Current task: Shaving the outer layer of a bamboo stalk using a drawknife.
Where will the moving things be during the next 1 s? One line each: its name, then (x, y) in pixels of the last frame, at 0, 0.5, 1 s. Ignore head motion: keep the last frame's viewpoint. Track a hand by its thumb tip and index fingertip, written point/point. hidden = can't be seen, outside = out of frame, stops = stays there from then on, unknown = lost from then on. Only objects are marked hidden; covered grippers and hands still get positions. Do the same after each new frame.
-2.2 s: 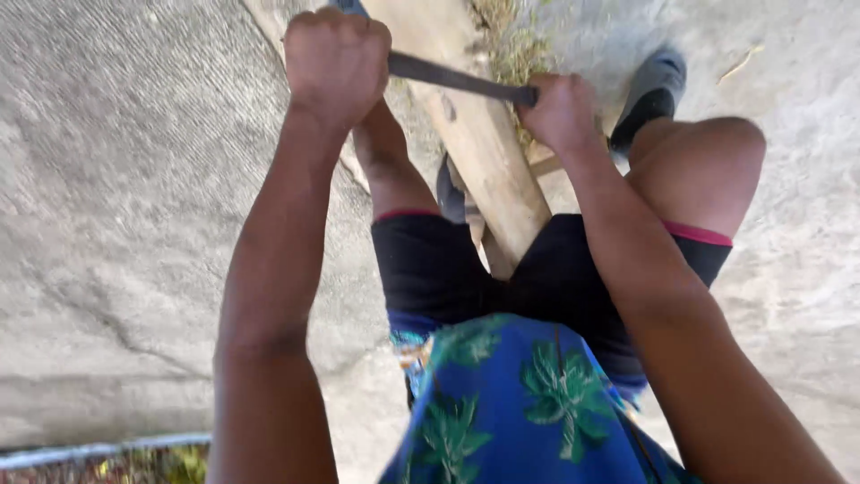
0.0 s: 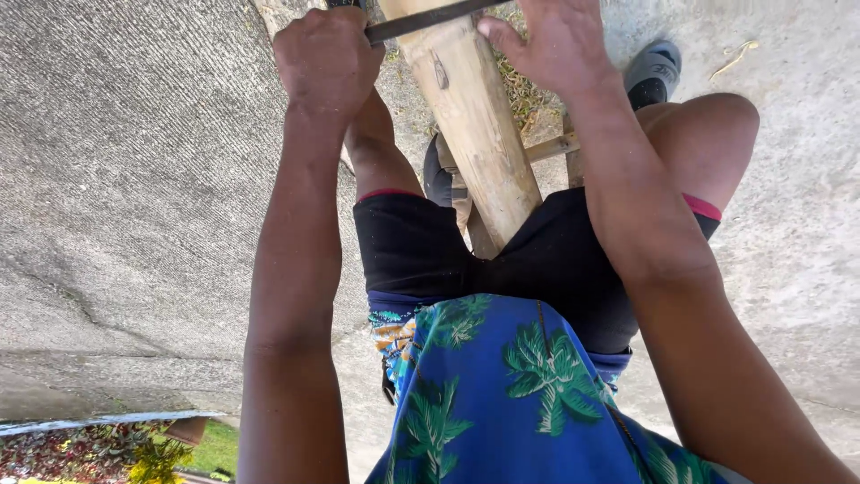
dark metal drawknife: (433, 16) (407, 23) (442, 54)
left hand: (367, 37)/(351, 34) (399, 36)/(361, 24) (421, 80)/(382, 82)

